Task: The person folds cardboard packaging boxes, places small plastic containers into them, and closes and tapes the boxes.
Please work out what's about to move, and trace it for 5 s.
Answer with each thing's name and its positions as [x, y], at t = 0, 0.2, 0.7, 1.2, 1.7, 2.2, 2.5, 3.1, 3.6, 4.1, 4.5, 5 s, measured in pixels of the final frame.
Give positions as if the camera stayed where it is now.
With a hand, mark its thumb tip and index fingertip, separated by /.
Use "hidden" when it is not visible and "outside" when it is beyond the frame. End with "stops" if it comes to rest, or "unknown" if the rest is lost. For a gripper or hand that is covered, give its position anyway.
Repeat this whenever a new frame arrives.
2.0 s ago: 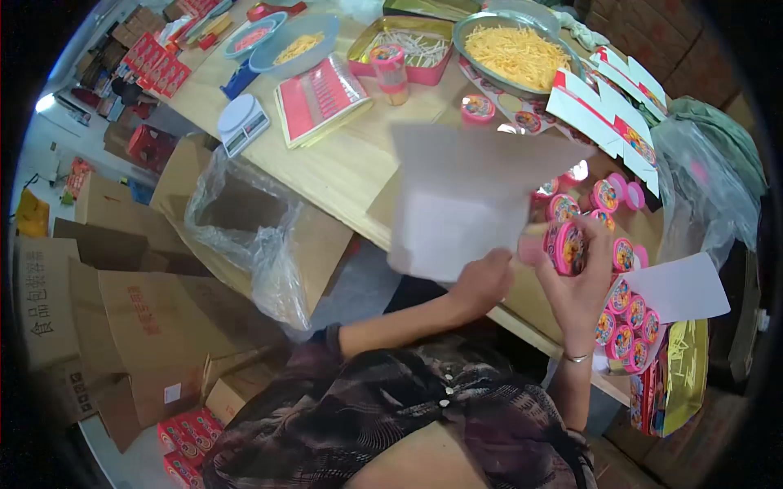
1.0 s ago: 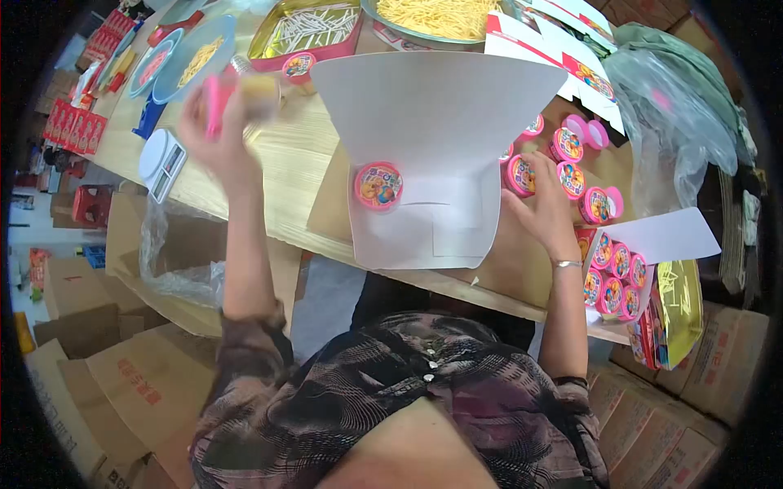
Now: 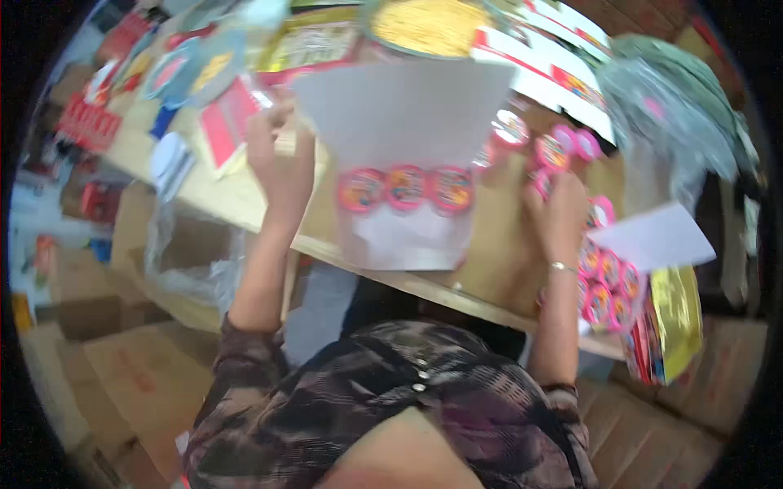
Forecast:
red and white cardboard display box: [406, 174] [406, 174] [406, 174] [406, 174] [406, 174] [405, 169] [357, 177] [271, 148] [262, 154] [261, 161] stops
red and white cardboard display box: [553, 76] [553, 76] [553, 76] [553, 76] [553, 76] [553, 76] [553, 76] [547, 73] [545, 16] [427, 322] [427, 314] [423, 326]
small plastic cup with pink lid: [361, 191] [361, 191] [361, 191] [361, 191] [361, 191] [361, 191] [321, 198] [252, 171] [246, 192] stops
small plastic cup with pink lid: [406, 187] [406, 187] [406, 187] [406, 187] [406, 187] [406, 187] [363, 194] [281, 163] [272, 170] stops
small plastic cup with pink lid: [450, 191] [450, 191] [450, 191] [450, 191] [450, 191] [450, 191] [405, 191] [315, 149] [304, 145] stops
small plastic cup with pink lid: [543, 185] [539, 188] [368, 241] [356, 242] [356, 242] [356, 242] [321, 244] [253, 205] [258, 221] stops
small plastic cup with pink lid: [283, 98] [298, 82] [254, 143] [417, 244] [408, 240] [410, 237] [362, 241] [283, 203] stops
small plastic cup with pink lid: [597, 214] [597, 214] [597, 214] [567, 216] [465, 236] [447, 234] [406, 236] [318, 187] [319, 174] stops
left hand: [313, 133]/[298, 107] [312, 94]/[298, 79] [260, 147]/[237, 125] [419, 256]/[428, 214] [411, 255]/[414, 210] [395, 246]/[383, 196] [309, 213]/[316, 193] [236, 183]/[241, 176] [230, 209]/[219, 196] [341, 301]/[342, 259] [318, 313]/[317, 282] [313, 303]/[313, 277]
right hand: [535, 191]/[549, 182] [535, 192]/[555, 183] [377, 256]/[380, 232] [570, 220]/[579, 202] [461, 244]/[452, 205] [454, 234]/[470, 190] [407, 231]/[426, 190] [522, 85]/[524, 72] [555, 97]/[555, 45] [432, 345]/[435, 291] [461, 303]/[469, 268] [480, 296]/[489, 274]

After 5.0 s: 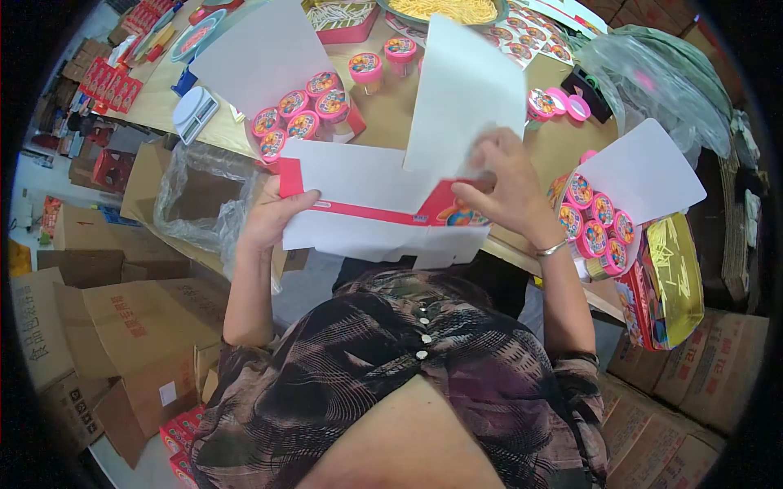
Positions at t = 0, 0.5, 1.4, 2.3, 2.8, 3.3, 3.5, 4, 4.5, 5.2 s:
red and white cardboard display box: [410, 183] [410, 195] [385, 182] [443, 49] [415, 133] [396, 218] [395, 232] [420, 255] [409, 251] [410, 251]
left hand: [313, 192]/[317, 172] [311, 151]/[315, 132] [275, 121]/[328, 106] [463, 261]/[398, 136] [274, 86]/[294, 80] [351, 145]/[365, 123] [358, 180]/[386, 148] [354, 206]/[366, 207] [370, 245]/[396, 200] [387, 239]/[412, 185]
right hand: [466, 183]/[474, 163] [453, 259]/[446, 253] [465, 218]/[458, 209] [558, 120]/[542, 89] [409, 330]/[381, 295] [469, 185]/[461, 148] [491, 187]/[481, 156] [496, 245]/[472, 247] [477, 209]/[475, 210] [450, 274]/[444, 268]

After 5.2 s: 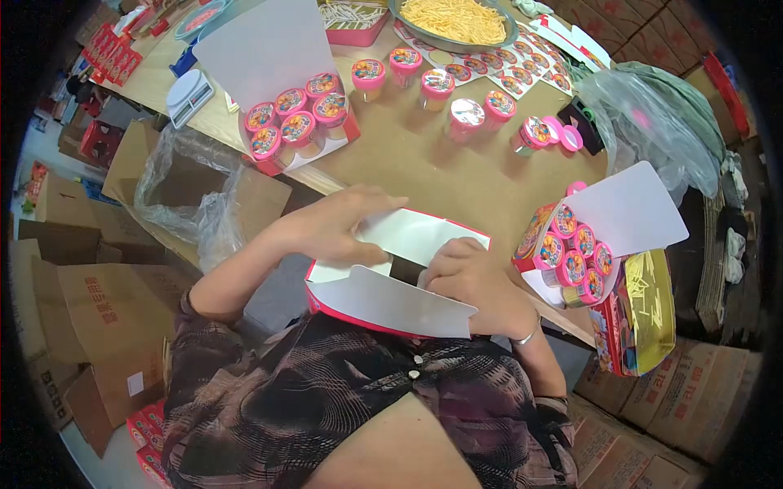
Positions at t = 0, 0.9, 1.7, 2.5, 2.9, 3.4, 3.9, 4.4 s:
red and white cardboard display box: [398, 271] [395, 280] [388, 185] [394, 129] [434, 114] [443, 129] [407, 159] [462, 100]
left hand: [374, 254]/[404, 203] [376, 259]/[405, 205] [358, 182]/[323, 132] [378, 174]/[319, 121] [440, 171]/[428, 129] [432, 187]/[416, 151] [351, 182]/[343, 154] [375, 105]/[359, 76]
right hand: [434, 295]/[429, 289] [424, 335]/[421, 287] [479, 239]/[529, 191] [422, 199]/[457, 187] [454, 221]/[441, 190] [462, 199]/[457, 185] [413, 250]/[409, 230] [524, 135]/[530, 122]

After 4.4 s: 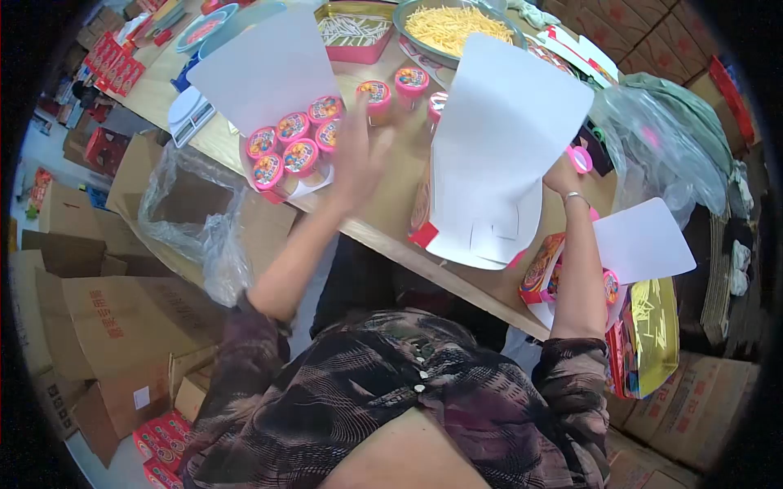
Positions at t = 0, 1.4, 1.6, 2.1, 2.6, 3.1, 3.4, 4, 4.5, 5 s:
red and white cardboard display box: [492, 171] [492, 171] [492, 171] [492, 171] [492, 171] [492, 171] [492, 171] [492, 171] [492, 171] [462, 153]
small plastic cup with pink lid: hidden hidden [574, 149] [494, 180] [494, 169] stops
small plastic cup with pink lid: [411, 83] hidden hidden [396, 129] [435, 203] stops
small plastic cup with pink lid: [438, 106] hidden hidden hidden hidden hidden hidden [413, 153] [451, 154] [513, 189]
left hand: [392, 139]/[375, 106] [384, 88]/[385, 68] [413, 79]/[413, 67] [414, 142]/[402, 94] [394, 123]/[395, 101] [415, 110]/[419, 94] [398, 101]/[400, 77] [398, 168]/[376, 113] [444, 175]/[435, 126] [510, 211]/[500, 167]
right hand: [540, 166]/[547, 151] [516, 140]/[518, 117] [557, 161]/[565, 123] [502, 174]/[500, 147] [505, 116]/[500, 101] [480, 132]/[476, 115] [483, 131]/[482, 121] [472, 225]/[471, 176] [467, 238]/[467, 193] [514, 219]/[525, 194]

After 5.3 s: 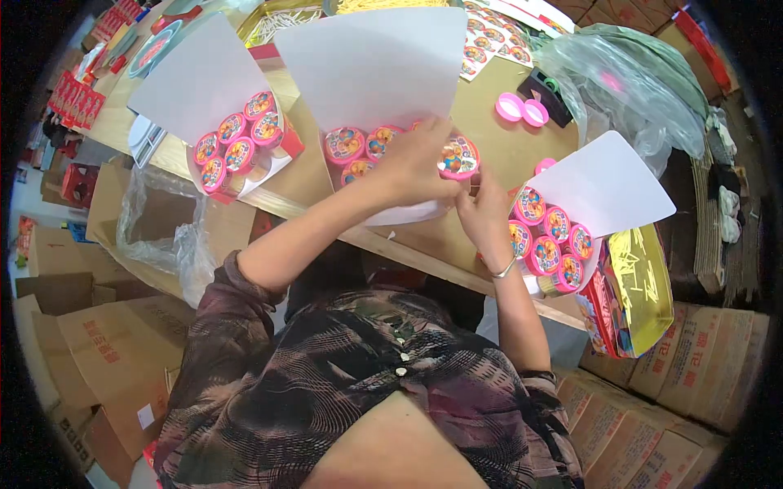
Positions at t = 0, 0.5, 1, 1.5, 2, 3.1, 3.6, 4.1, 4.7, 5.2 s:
red and white cardboard display box: [385, 120] [398, 118] [399, 118] [403, 120] [403, 120] [397, 117] stops
small plastic cup with pink lid: [345, 144] [345, 144] [345, 144] [345, 144] [345, 144] [353, 130] stops
small plastic cup with pink lid: hidden hidden hidden [407, 179] [407, 179] [390, 186] [319, 250] [338, 258] [309, 254] [406, 203]
small plastic cup with pink lid: [456, 159] [456, 156] [448, 172] [436, 181] [436, 181] [430, 170] [391, 196] [404, 170] [396, 164] [390, 165]
left hand: [455, 179]/[454, 133] [457, 183]/[446, 135] [444, 193]/[445, 135] [408, 198]/[409, 147] [407, 198]/[408, 146] [348, 131]/[337, 103] [320, 158]/[338, 145] [346, 258]/[332, 232] [318, 259]/[302, 230] [381, 216]/[373, 170]
right hand: [460, 190]/[469, 162] [465, 201]/[479, 169] [446, 199]/[455, 140] [437, 193]/[453, 151] [433, 186]/[451, 152] [480, 168]/[488, 149] [360, 251]/[348, 227] [396, 190]/[391, 159] [388, 184]/[410, 149] [397, 222]/[401, 158]

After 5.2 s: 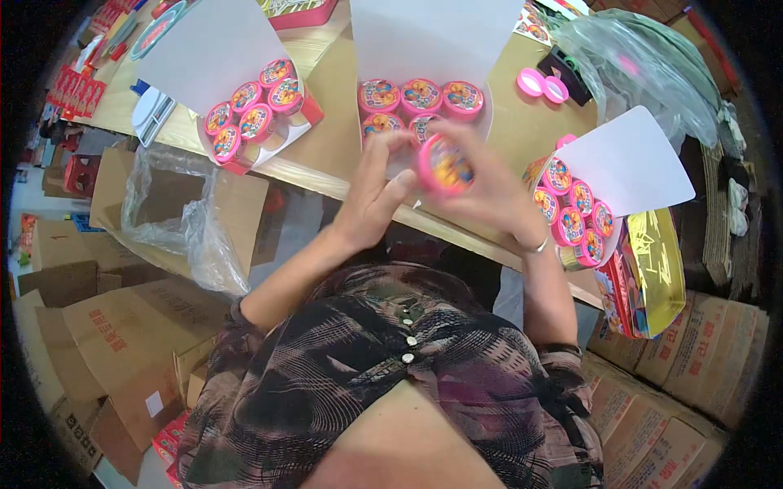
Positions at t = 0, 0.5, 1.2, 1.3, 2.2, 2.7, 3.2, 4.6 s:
red and white cardboard display box: [422, 83] [422, 83] [423, 77] [422, 76] [431, 78] [423, 85] [423, 92] [416, 121]
small plastic cup with pink lid: [379, 97] [379, 97] [379, 97] [379, 97] [381, 97] [382, 97] [384, 101] [364, 108]
small plastic cup with pink lid: [421, 95] [421, 95] [421, 95] [421, 95] [416, 92] [420, 97] [420, 106] [407, 109]
small plastic cup with pink lid: [462, 99] [462, 99] [462, 99] [462, 99] [452, 95] [459, 99] [459, 111] [456, 115]
small plastic cup with pink lid: [382, 128] [382, 128] [382, 128] [382, 128] [381, 131] [380, 133] [377, 142] [360, 149]
small plastic cup with pink lid: [445, 165] [471, 124] [457, 134] [457, 134] [459, 135] [462, 140] [457, 150] [456, 155]
small plastic cup with pink lid: [425, 127] [425, 127] [425, 127] [425, 127] [417, 131] [420, 136] [418, 147] [408, 154]
left hand: [421, 178]/[410, 131] [417, 153]/[428, 118] [404, 141]/[397, 98] [388, 123]/[389, 93] [387, 116]/[386, 97] [367, 110]/[367, 79] [371, 118]/[367, 85] [330, 53]/[343, 55]
right hand: [435, 185]/[441, 120] [464, 145]/[478, 114] [435, 137]/[467, 95] [436, 134]/[467, 95] [473, 105]/[465, 90] [476, 111]/[475, 94] [474, 127]/[479, 107] [537, 70]/[515, 66]

